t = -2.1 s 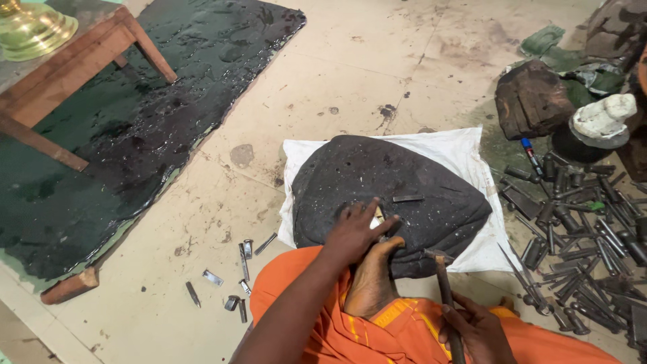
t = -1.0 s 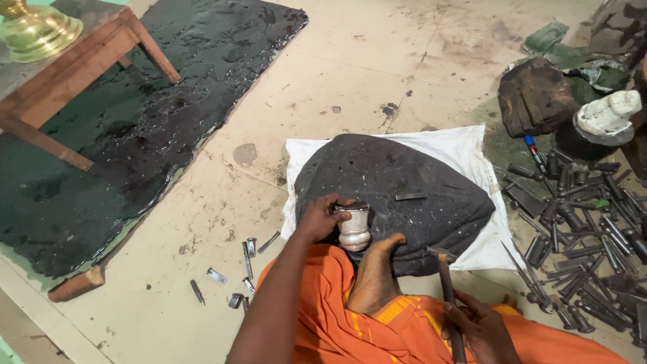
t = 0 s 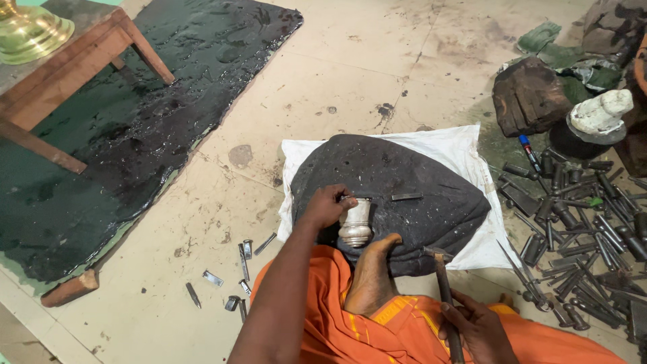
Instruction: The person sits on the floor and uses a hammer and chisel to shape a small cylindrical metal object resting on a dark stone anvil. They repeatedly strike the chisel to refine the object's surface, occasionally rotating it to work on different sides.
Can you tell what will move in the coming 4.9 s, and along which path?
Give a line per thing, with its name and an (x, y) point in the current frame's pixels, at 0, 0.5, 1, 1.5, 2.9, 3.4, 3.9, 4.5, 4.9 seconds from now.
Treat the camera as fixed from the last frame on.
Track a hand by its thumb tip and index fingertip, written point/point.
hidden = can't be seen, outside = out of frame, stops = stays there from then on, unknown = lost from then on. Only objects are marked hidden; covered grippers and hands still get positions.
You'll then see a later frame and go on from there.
silver cylindrical metal vessel: (356, 221) (364, 222) (362, 225) (360, 227) (346, 213) (356, 221) (361, 223) (367, 214) (367, 215)
hammer with wooden handle: (447, 300) (447, 300) (447, 301) (446, 300) (446, 300) (445, 298) (446, 294) (406, 294) (406, 294)
left hand: (361, 202)/(351, 197) (381, 205)/(365, 196) (369, 207)/(354, 202) (353, 221)/(341, 196) (347, 202)/(325, 199) (361, 233)/(335, 201) (365, 242)/(337, 213) (359, 223)/(360, 191) (370, 240)/(354, 194)
right hand: (441, 300)/(438, 285) (440, 302)/(438, 285) (442, 304)/(442, 288) (441, 305)/(437, 288) (439, 301)/(435, 286) (438, 301)/(435, 288) (446, 301)/(448, 289) (335, 227)/(345, 189) (349, 234)/(345, 184)

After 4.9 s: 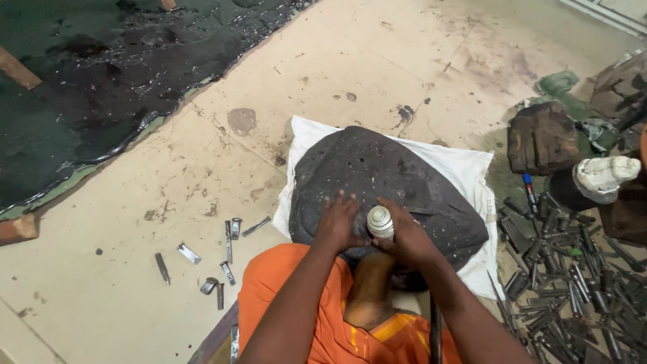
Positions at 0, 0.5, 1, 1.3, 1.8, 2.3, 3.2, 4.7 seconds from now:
silver cylindrical metal vessel: (380, 221) (359, 231) (365, 225) (366, 229) (366, 230) (373, 232) stops
hammer with wooden handle: (436, 324) (436, 324) (436, 324) (431, 328) (419, 334) (427, 312) (449, 326) (427, 127)
short stubby steel chisel: (208, 286) (208, 286) (208, 286) (208, 286) (208, 286) (208, 286) hidden (392, 222)
left hand: (371, 245)/(364, 194) (362, 258)/(335, 197) (365, 243)/(352, 202) (364, 246)/(354, 206) (351, 241)/(353, 206) (193, 258)/(182, 241) (209, 265)/(215, 258) (388, 226)/(395, 203)
right hand: (362, 239)/(370, 186) (353, 236)/(344, 191) (426, 248)/(434, 226) (421, 280)/(423, 262) (413, 275)/(414, 252) (432, 282)/(437, 280) (440, 284)/(432, 281) (480, 171)/(483, 148)

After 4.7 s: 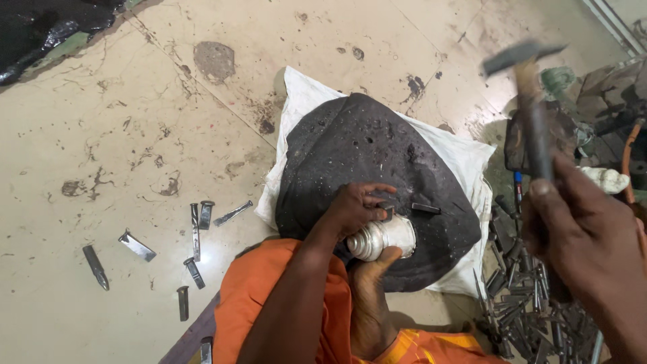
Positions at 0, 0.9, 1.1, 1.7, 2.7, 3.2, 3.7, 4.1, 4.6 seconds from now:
hammer with wooden handle: (536, 136) (449, 232) (582, 155) (497, 229) (482, 281) (438, 314) (478, 290) (464, 230) (521, 151)
short stubby steel chisel: (385, 211) (383, 206) (383, 214) (382, 215) (388, 222) (387, 229) (374, 200) (380, 207) (380, 210)
left hand: (383, 218)/(392, 192) (378, 226)/(394, 197) (383, 226)/(399, 196) (384, 220)/(403, 195) (381, 218)/(408, 201) (383, 230)/(405, 211) (363, 202)/(382, 195) (380, 210)/(389, 197) (382, 219)/(389, 190)
right hand: (536, 188)/(533, 155) (491, 246)/(492, 215) (546, 234)/(556, 191) (497, 297)/(509, 262) (475, 334)/(494, 314) (452, 356)/(460, 337) (461, 339)/(489, 319) (477, 265)/(483, 232) (525, 214)/(520, 171)

